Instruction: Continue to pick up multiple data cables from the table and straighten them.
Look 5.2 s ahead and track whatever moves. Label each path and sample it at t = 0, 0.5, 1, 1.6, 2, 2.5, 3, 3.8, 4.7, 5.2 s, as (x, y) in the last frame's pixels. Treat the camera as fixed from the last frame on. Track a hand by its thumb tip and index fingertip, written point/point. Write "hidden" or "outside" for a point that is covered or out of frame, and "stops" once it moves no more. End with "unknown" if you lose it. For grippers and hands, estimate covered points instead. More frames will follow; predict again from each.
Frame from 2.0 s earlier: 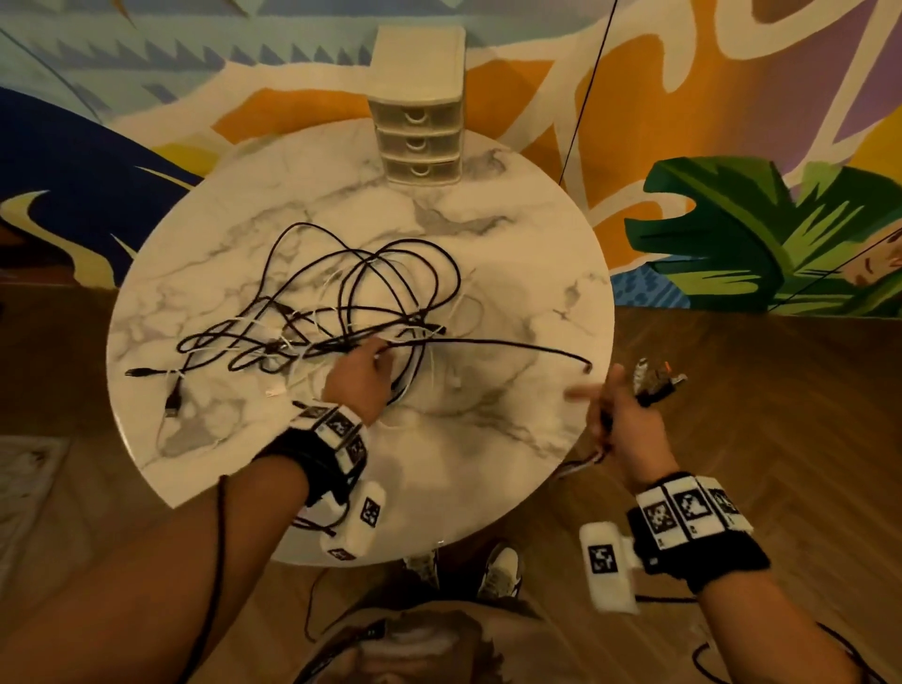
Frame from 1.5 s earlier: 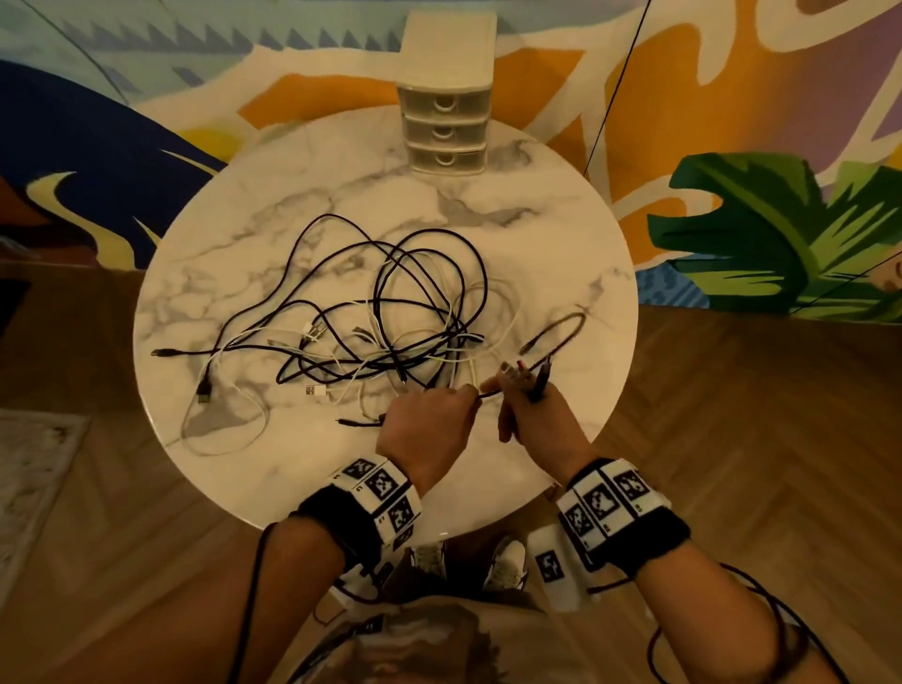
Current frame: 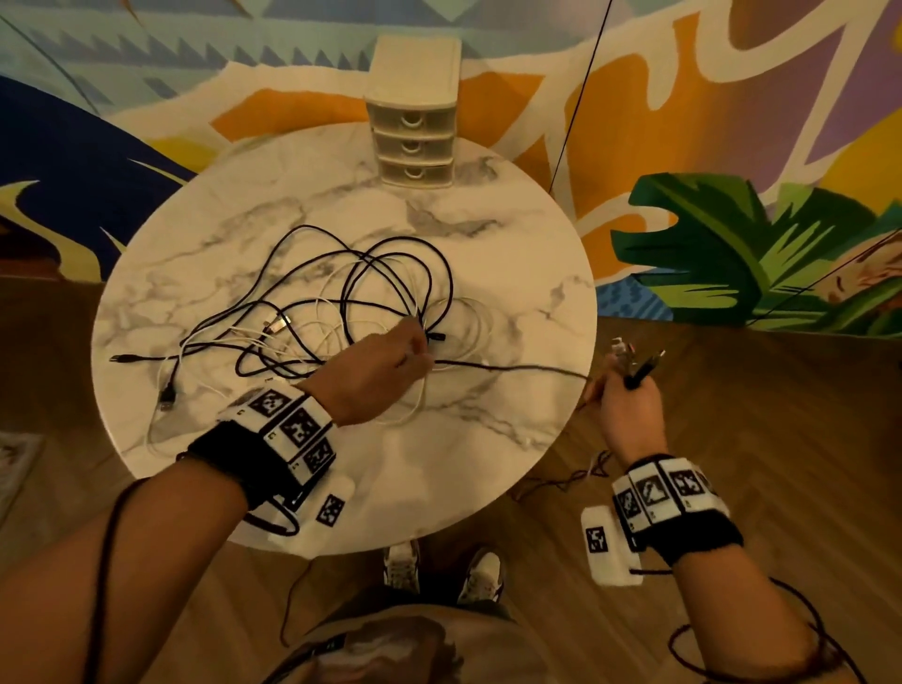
bunch of data cables: (629, 378) (578, 387) (611, 401) (663, 342) (671, 322) (663, 385) (716, 330) (669, 335) (694, 404) (643, 445)
short dark data cable: (507, 367) (540, 396) (573, 436) hidden hidden hidden hidden hidden hidden hidden
left hand: (433, 355)/(423, 359) (535, 343)/(540, 342) (608, 380)/(613, 365) (671, 352)/(690, 370) (715, 323)/(665, 351) (696, 384)/(647, 385) (771, 330)/(749, 337) (690, 322)/(690, 349) (683, 441)/(664, 439) (715, 391)/(708, 379)
right hand: (609, 363)/(587, 392) (542, 365)/(519, 399) (572, 391)/(558, 412) (647, 311)/(598, 312) (603, 424)/(623, 455) (636, 410)/(647, 420) (633, 426)/(666, 456) (687, 412)/(685, 442) (672, 363)/(622, 374) (634, 402)/(603, 408)

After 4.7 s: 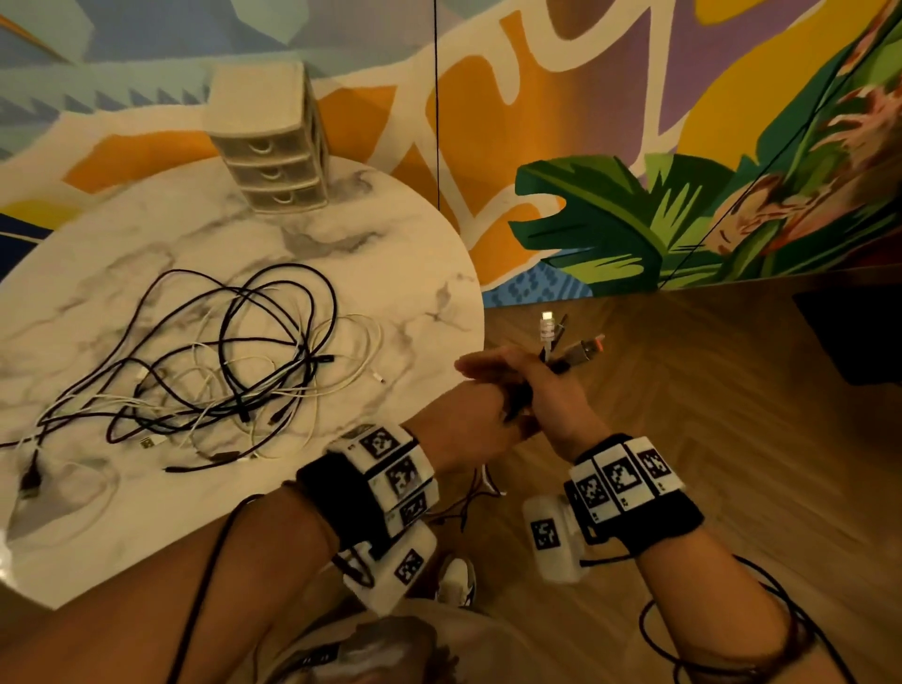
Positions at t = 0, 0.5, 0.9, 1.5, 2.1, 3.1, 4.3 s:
bunch of data cables: (536, 381) (499, 430) (471, 469) (497, 391) (418, 349) (378, 376) (421, 353)
white data cable: (345, 367) (345, 367) (345, 367) (351, 359) (323, 341) (206, 392) (293, 357)
left hand: (527, 418)/(520, 419) (546, 365)/(542, 355) (527, 384)/(498, 376) (337, 360)/(337, 353) (336, 342)/(328, 355) (346, 348)/(353, 353) (256, 382)/(260, 402)
right hand: (510, 345)/(470, 364) (492, 388)/(467, 400) (458, 401)/(455, 397) (460, 378)/(440, 430) (379, 335)/(352, 362) (342, 375)/(326, 397) (383, 319)/(370, 382)

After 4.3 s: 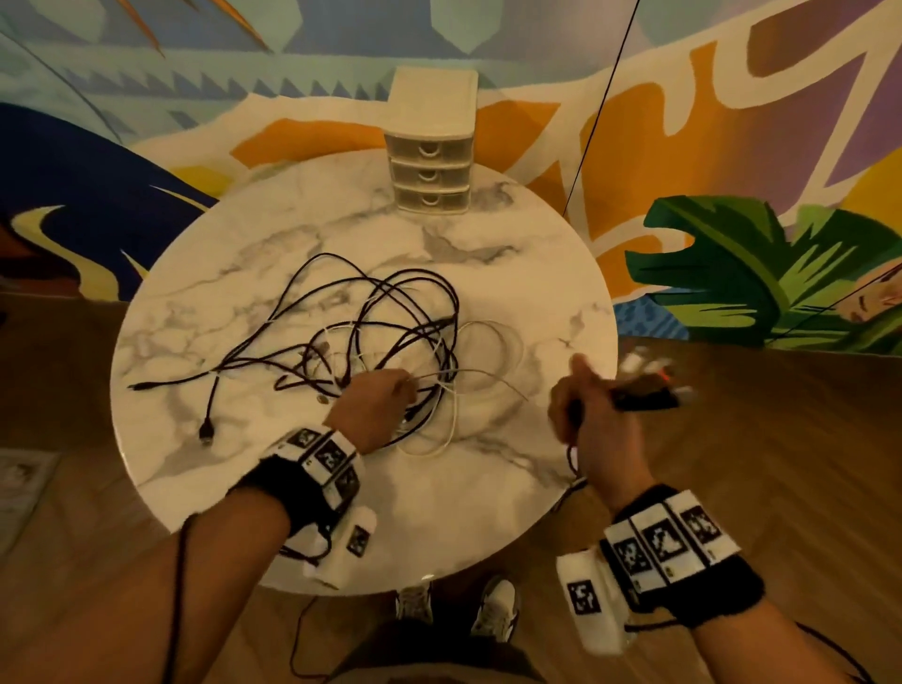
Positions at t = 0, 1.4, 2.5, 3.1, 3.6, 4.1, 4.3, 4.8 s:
bunch of data cables: (620, 401) (593, 360) (560, 367) (548, 360) (670, 345) (514, 396) (458, 377) (443, 384)
white data cable: (472, 372) (477, 378) (425, 356) (454, 374) (487, 311) (421, 402) (412, 395) (407, 412)
left hand: (408, 383)/(407, 402) (461, 425)/(464, 406) (335, 360)/(346, 350) (435, 399)/(434, 387) (318, 382)/(325, 406) (406, 376)/(408, 411) (421, 408)/(413, 427) (411, 426)/(407, 446)
right hand: (575, 354)/(562, 419) (546, 335)/(501, 377) (518, 323)/(463, 348) (516, 314)/(457, 358) (700, 275)/(622, 269) (468, 375)/(428, 411) (416, 375)/(399, 399) (407, 388)/(392, 410)

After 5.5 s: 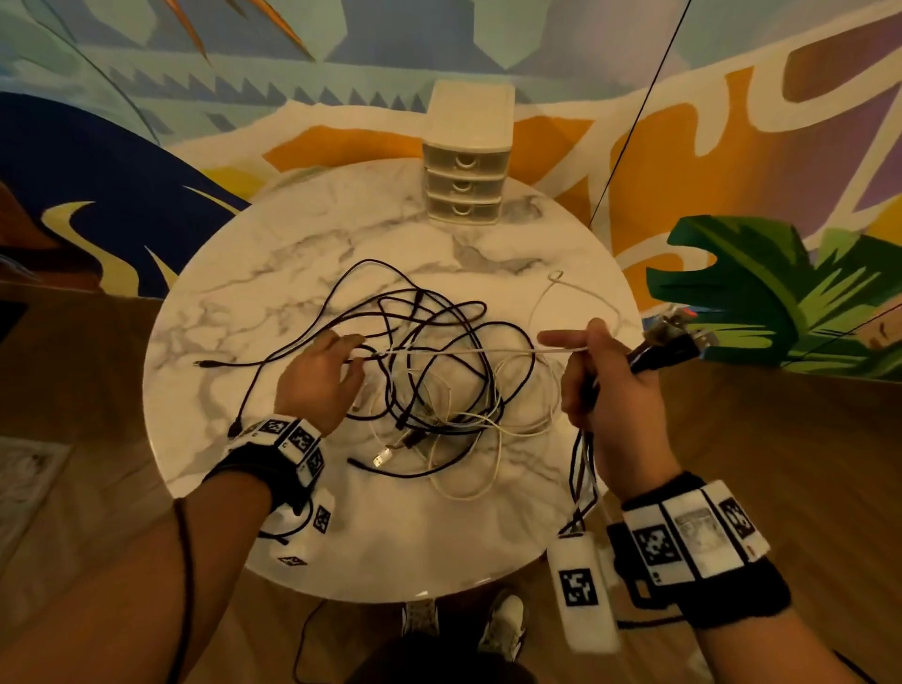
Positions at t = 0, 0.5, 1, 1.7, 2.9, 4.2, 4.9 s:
bunch of data cables: (631, 364) (633, 326) (584, 369) (615, 244) (521, 381) (522, 321) (537, 374)
white data cable: (472, 351) (492, 350) (477, 341) (472, 329) (460, 409) (587, 293) (570, 342)
looped black data cable: (437, 378) (437, 378) (437, 378) (437, 378) (437, 378) (445, 352) (443, 385)
left hand: (359, 357)/(362, 338) (455, 372)/(461, 386) (447, 337)/(451, 360) (400, 422)/(404, 410) (436, 417)/(436, 431) (439, 364)/(435, 362) (354, 359)/(369, 357)
right hand: (601, 321)/(545, 339) (595, 279)/(552, 337) (546, 335)/(496, 349) (569, 211)/(510, 243) (478, 379)/(456, 401) (487, 310)/(461, 343) (499, 367)/(480, 404)

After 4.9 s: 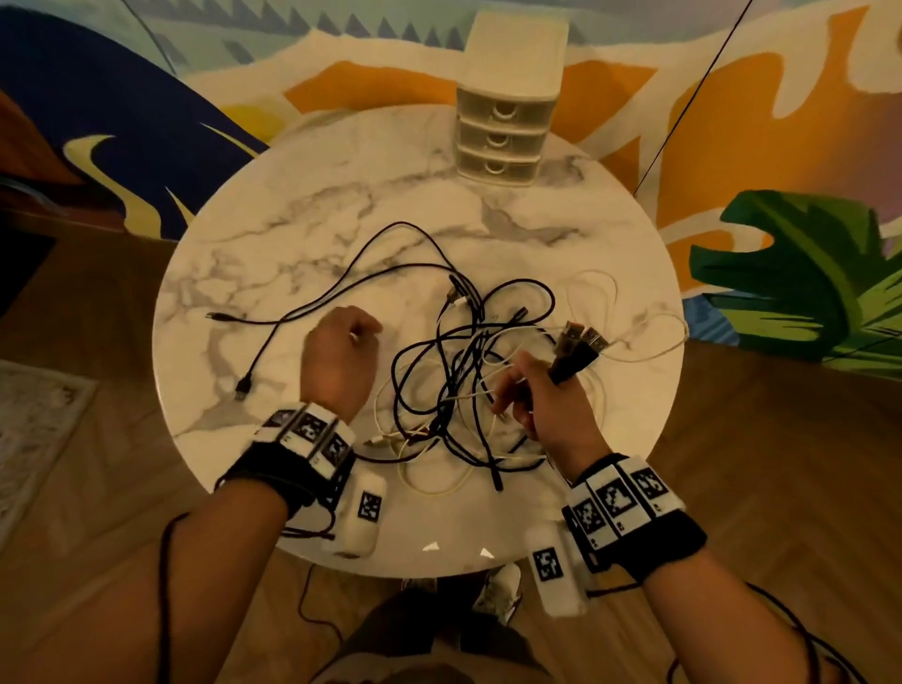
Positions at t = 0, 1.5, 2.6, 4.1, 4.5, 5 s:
bunch of data cables: (564, 364) (519, 398) (489, 397) stops
white data cable: (606, 331) (573, 374) (559, 375) stops
looped black data cable: (458, 367) (480, 351) (455, 353) (491, 345) (476, 338) (468, 338)
left hand: (365, 330)/(381, 329) (463, 399)/(468, 396) (424, 399)/(420, 421) (465, 365)/(471, 383) (412, 350)/(418, 354) (426, 387)/(427, 403)
right hand: (522, 352)/(497, 391) (491, 394)/(494, 445) (467, 400)/(470, 428) (472, 422)/(470, 422) (471, 403)/(472, 429) (482, 407)/(474, 428)

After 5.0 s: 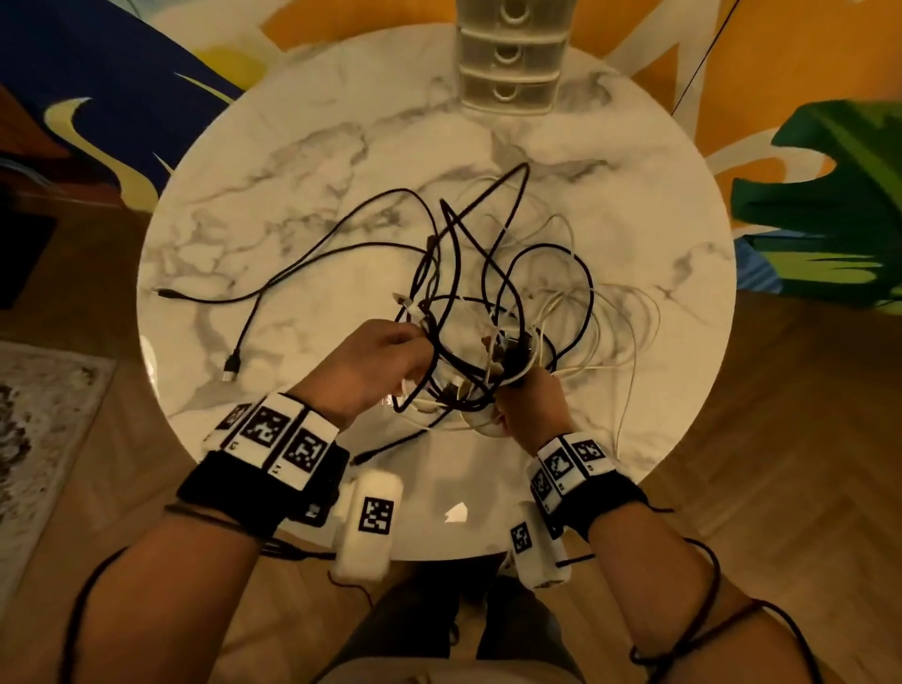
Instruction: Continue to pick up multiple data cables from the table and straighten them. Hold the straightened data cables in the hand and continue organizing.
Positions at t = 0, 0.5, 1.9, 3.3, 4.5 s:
bunch of data cables: (513, 358) (556, 351) (519, 318) outside outside
white data cable: (585, 327) (578, 320) (567, 306) (783, 335) (765, 335)
looped black data cable: (482, 296) (480, 295) (485, 329) stops
left hand: (433, 352)/(436, 370) (447, 335)/(461, 349) (391, 362)/(383, 392) outside/(751, 59) (754, 270)/(734, 326)
right hand: (500, 373)/(492, 396) (511, 336)/(504, 372) (483, 328)/(485, 351) outside (852, 316)/(869, 371)

